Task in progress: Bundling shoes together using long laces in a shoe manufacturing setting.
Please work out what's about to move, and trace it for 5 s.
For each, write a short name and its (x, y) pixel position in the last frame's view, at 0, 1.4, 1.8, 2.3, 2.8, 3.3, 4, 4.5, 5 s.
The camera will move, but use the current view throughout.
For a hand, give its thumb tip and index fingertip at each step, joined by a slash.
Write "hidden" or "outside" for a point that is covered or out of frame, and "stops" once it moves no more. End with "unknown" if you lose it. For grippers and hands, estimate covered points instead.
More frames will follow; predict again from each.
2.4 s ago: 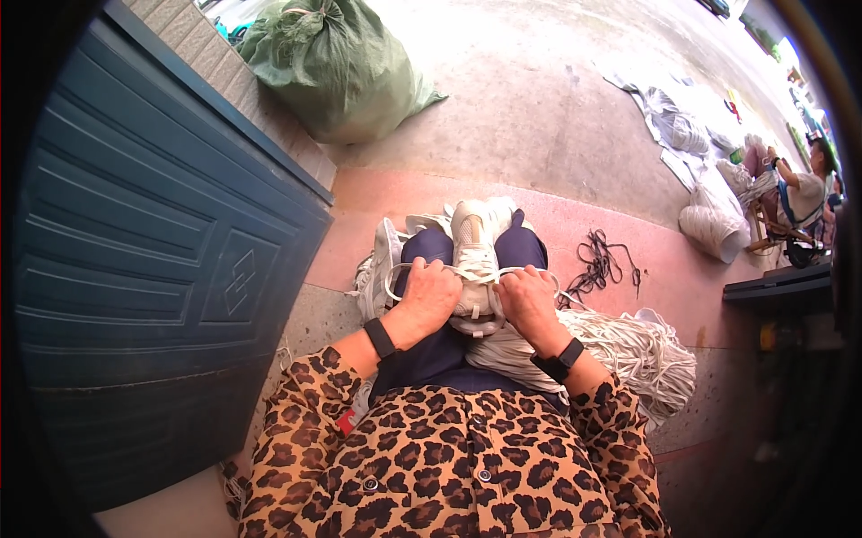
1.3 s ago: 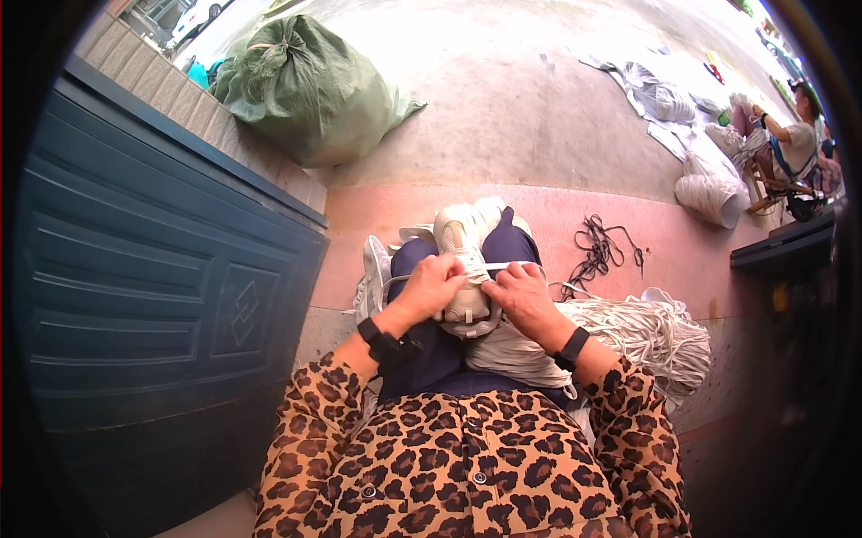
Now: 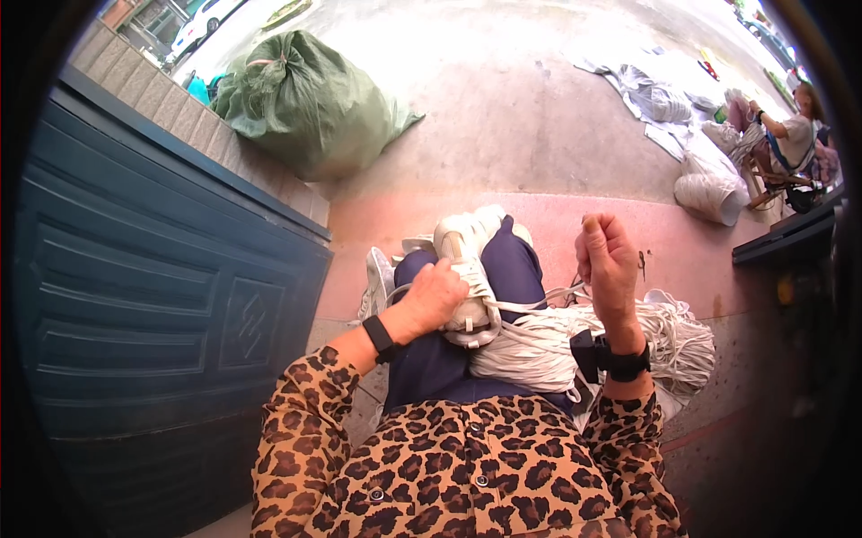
bundle of white shoe uppers: (466, 273) (464, 282) (464, 282) (465, 278) (453, 287) (456, 288) (465, 286) stops
white shoelace: (519, 304) (502, 301) (461, 299) (458, 296) (453, 298) (480, 285) (491, 271) (500, 271) (487, 269)
left hand: (460, 298)/(457, 295) (428, 317)/(424, 315) (415, 313)/(418, 301) (430, 309)/(429, 302) (417, 302)/(418, 294) (452, 289)/(453, 284) (466, 295)/(468, 291) (468, 306)/(467, 298) (455, 295)/(458, 292)
right hand: (591, 221)/(583, 230) (718, 223)/(712, 201) (548, 275)/(545, 275) (455, 316)/(460, 313) (492, 280)/(498, 294) (605, 236)/(594, 276) (570, 194)/(581, 230) (576, 187)/(590, 223) (609, 181)/(590, 194)

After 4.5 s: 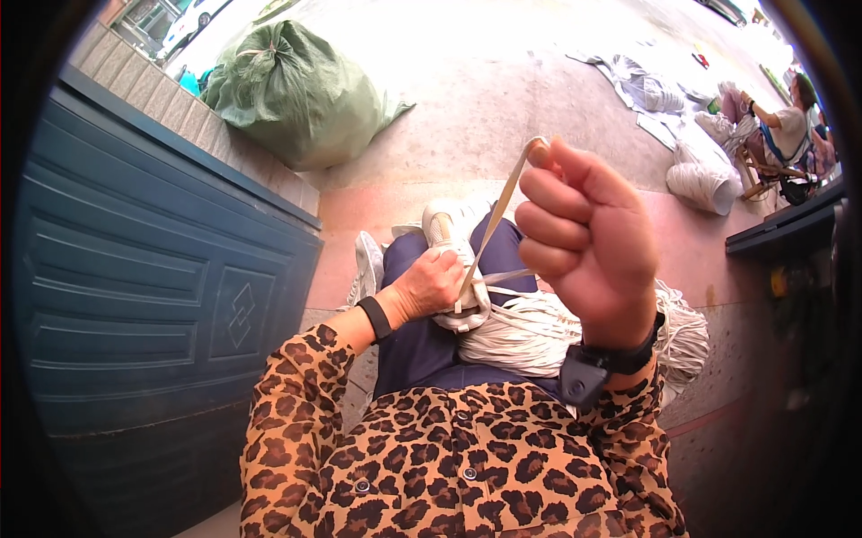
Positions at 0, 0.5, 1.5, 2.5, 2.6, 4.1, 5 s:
bundle of white shoe uppers: (453, 258) (451, 265) (458, 264) (447, 246) (447, 238) (450, 262) (452, 260)
white shoelace: (485, 242) (471, 239) (500, 246) (451, 242) (456, 239) (456, 272) (453, 275)
left hand: (455, 283)/(454, 276) (442, 273)/(444, 270) (447, 266)/(448, 264) (464, 264)/(470, 265) (472, 264)/(479, 265) (417, 243)/(419, 255) (414, 293)/(419, 295)
right hand: (557, 143)/(573, 178) (589, 129)/(566, 134) (638, 169)/(632, 178) (511, 168)/(529, 207) (522, 162)/(541, 199) (491, 284)/(493, 282) (488, 293)/(484, 286)

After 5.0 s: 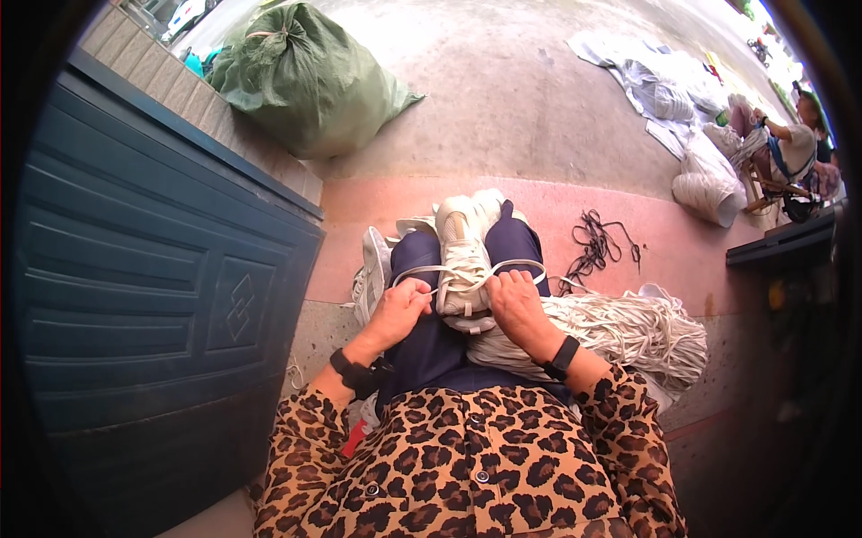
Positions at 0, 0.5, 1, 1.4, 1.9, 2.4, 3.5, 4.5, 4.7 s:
bundle of white shoe uppers: (463, 260) (465, 262) (467, 261) (468, 263) (467, 260) (466, 259) (460, 264) (418, 305) (418, 305)
left hand: (424, 292)/(429, 294) (432, 292)/(431, 295) (442, 288)/(438, 292) (444, 288)/(443, 291) (435, 291)/(436, 287) (444, 305)/(446, 295) (377, 327)/(378, 323) (436, 311)/(415, 302) (421, 306)/(400, 301)
right hand: (499, 295)/(496, 289) (499, 288)/(502, 283) (492, 298)/(499, 289) (502, 293)/(506, 283) (511, 284)/(512, 281) (506, 295)/(499, 287) (494, 224)/(496, 222) (467, 237)/(461, 245) (453, 241)/(446, 250)

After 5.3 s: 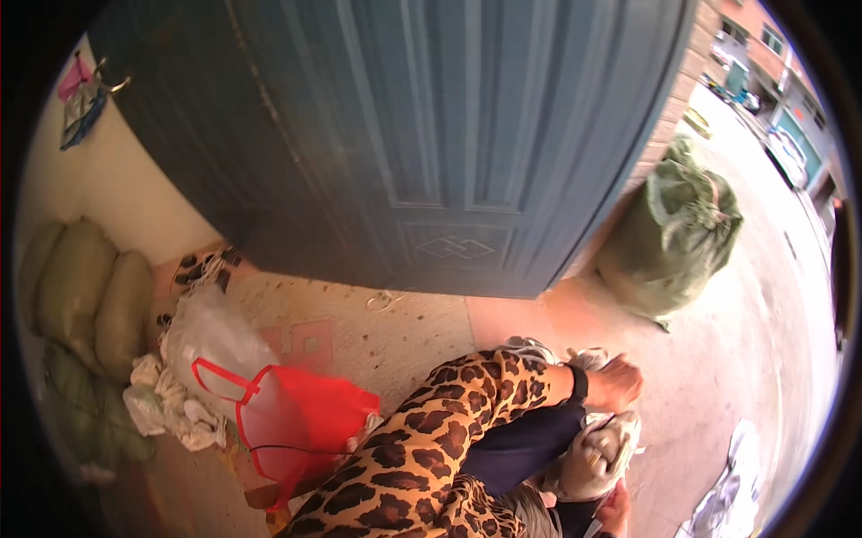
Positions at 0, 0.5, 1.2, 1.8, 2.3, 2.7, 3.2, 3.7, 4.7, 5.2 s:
bundle of white shoe uppers: (601, 441) (666, 394) (71, 400) (139, 510) hidden hidden hidden hidden hidden hidden
left hand: (616, 401)/(613, 395) (694, 271)/(670, 235) unknown
right hand: (620, 474)/(609, 466) (709, 392)/(704, 386) (689, 364)/(682, 349) (603, 349)/(591, 337) (601, 483)/(590, 481) (570, 482)/(561, 481) outside outside/(504, 520) outside outside

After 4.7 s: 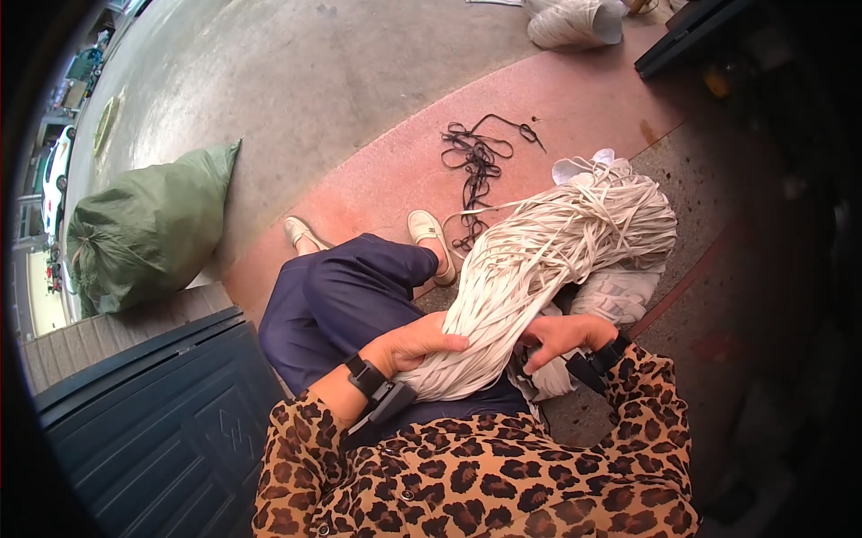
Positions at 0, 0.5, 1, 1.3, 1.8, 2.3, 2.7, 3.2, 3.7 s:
large bundle of white laces: (528, 269) (527, 250) (529, 254) (537, 254) (531, 264) (524, 179) (461, 241) (482, 246) (471, 241)
left hand: (470, 343)/(487, 321) (487, 366)/(473, 316) (469, 363)/(482, 338) (458, 399)/(493, 373) (449, 433)/(484, 387) (440, 425)/(478, 383) (408, 371)/(454, 341) (407, 386)/(456, 352) (403, 374)/(452, 347)
right hand: (526, 368)/(501, 343) (509, 286)/(460, 283) (452, 306)/(450, 282) (543, 283)/(498, 280) (633, 260)/(602, 240) (599, 52)/(583, 53) (572, 180)/(574, 180) (607, 248)/(587, 253) (634, 187)/(623, 195)

